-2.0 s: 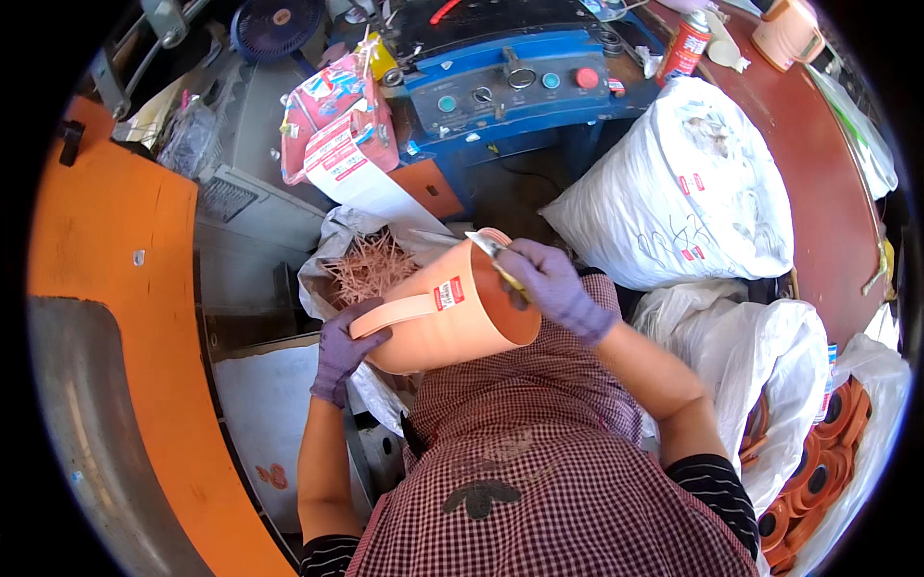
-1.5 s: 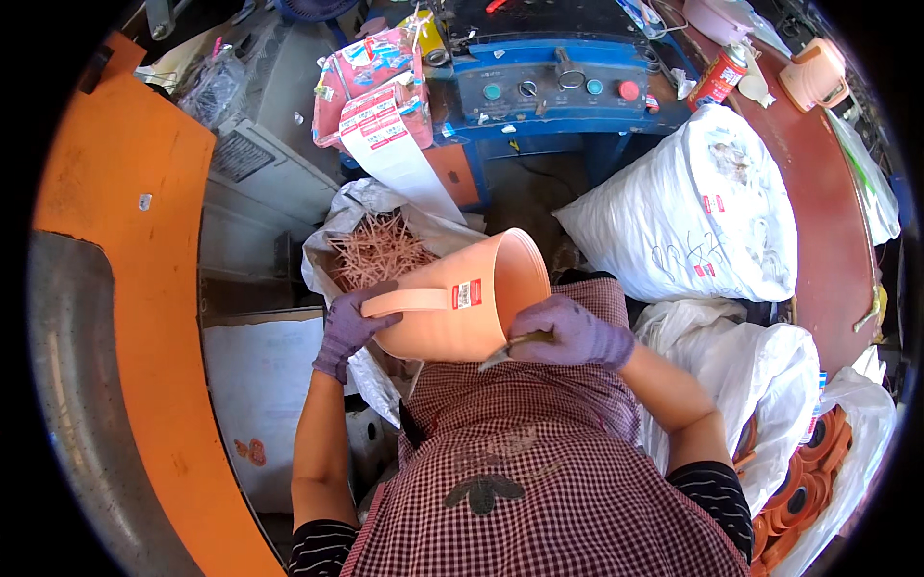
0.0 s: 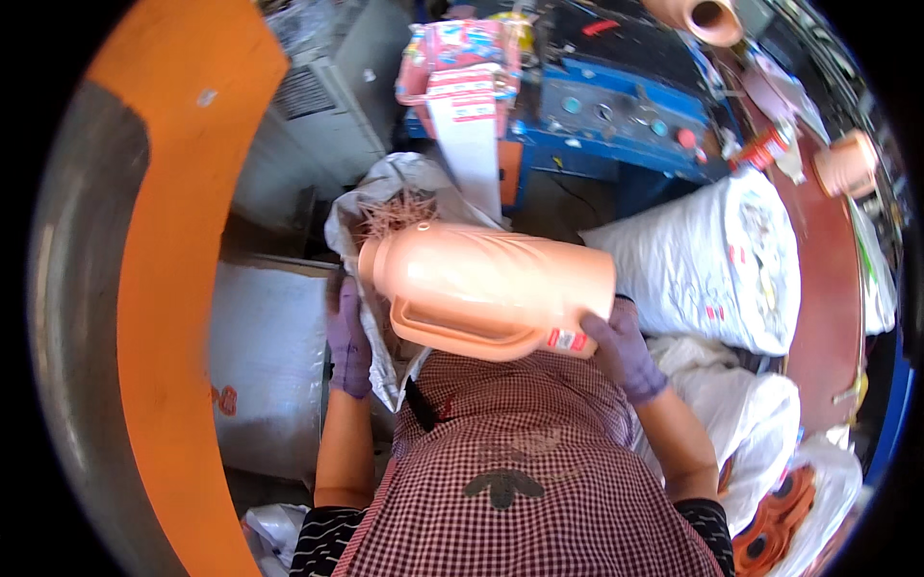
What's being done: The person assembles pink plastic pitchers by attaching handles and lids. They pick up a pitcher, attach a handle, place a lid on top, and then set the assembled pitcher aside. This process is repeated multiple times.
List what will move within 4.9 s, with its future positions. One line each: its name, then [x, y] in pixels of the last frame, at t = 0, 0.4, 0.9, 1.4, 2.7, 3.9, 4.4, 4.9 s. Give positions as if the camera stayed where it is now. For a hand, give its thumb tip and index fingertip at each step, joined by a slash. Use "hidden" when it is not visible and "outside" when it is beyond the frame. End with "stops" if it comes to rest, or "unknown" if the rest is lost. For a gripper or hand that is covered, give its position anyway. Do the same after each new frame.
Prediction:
pink plastic pitcher: [488, 288] [453, 252] [416, 280] [435, 280] [511, 303] [289, 128] [497, 41] outside
left hand: [352, 280]/[350, 261] [279, 239]/[312, 156] [400, 181]/[414, 114] [378, 117]/[416, 65] [416, 119]/[511, 73] unknown
right hand: [582, 320]/[568, 319] [580, 341]/[582, 309] [533, 266]/[502, 224] [366, 157]/[357, 135] [578, 65]/[512, 68] [566, 260]/[539, 256] [580, 268]/[550, 271] [600, 182]/[560, 181]

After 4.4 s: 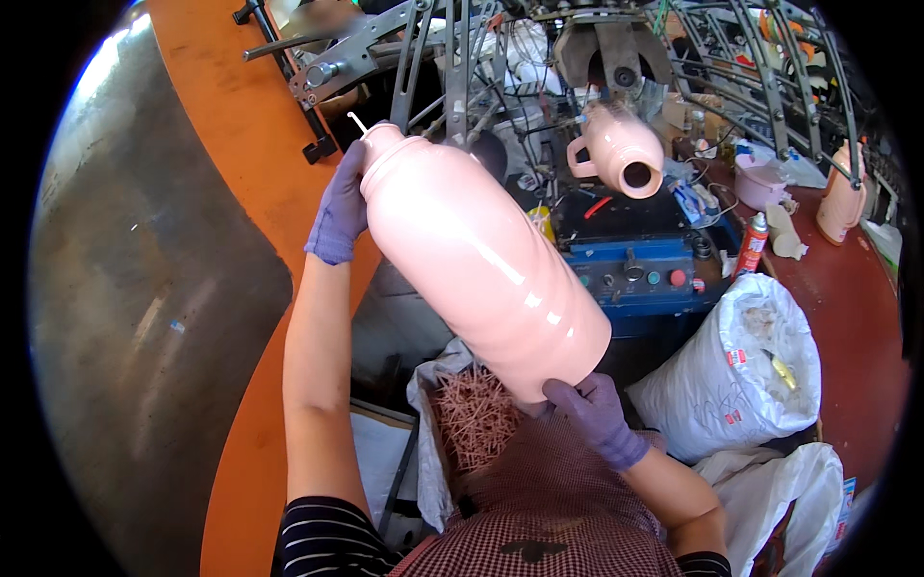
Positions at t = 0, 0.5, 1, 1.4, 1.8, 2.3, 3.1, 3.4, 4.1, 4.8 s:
pink plastic pitcher: [484, 267] [549, 175] [580, 245] [534, 417] [545, 438] [541, 444] [536, 446] [536, 446] [529, 443] [524, 441]
yellow-handled knife: [781, 368] [781, 368] [781, 368] [781, 368] [782, 368] [628, 464] [583, 491] [599, 483] [567, 477] [572, 473]
left hand: [356, 142]/[389, 134] [523, 15]/[517, 2] [505, 77]/[529, 70] [508, 284]/[531, 290] [552, 332]/[532, 341] [541, 335]/[533, 343] [540, 335]/[527, 345] [539, 335]/[528, 344] [526, 336]/[514, 346] [514, 337]/[498, 350]
right hand: [551, 384]/[539, 391] [573, 333]/[553, 338] [616, 384]/[587, 394] [632, 458]/[628, 461] [791, 379]/[795, 365] [647, 476]/[645, 465] [593, 504]/[592, 501] [599, 504]/[599, 495] [562, 497]/[574, 483] [566, 490]/[581, 479]

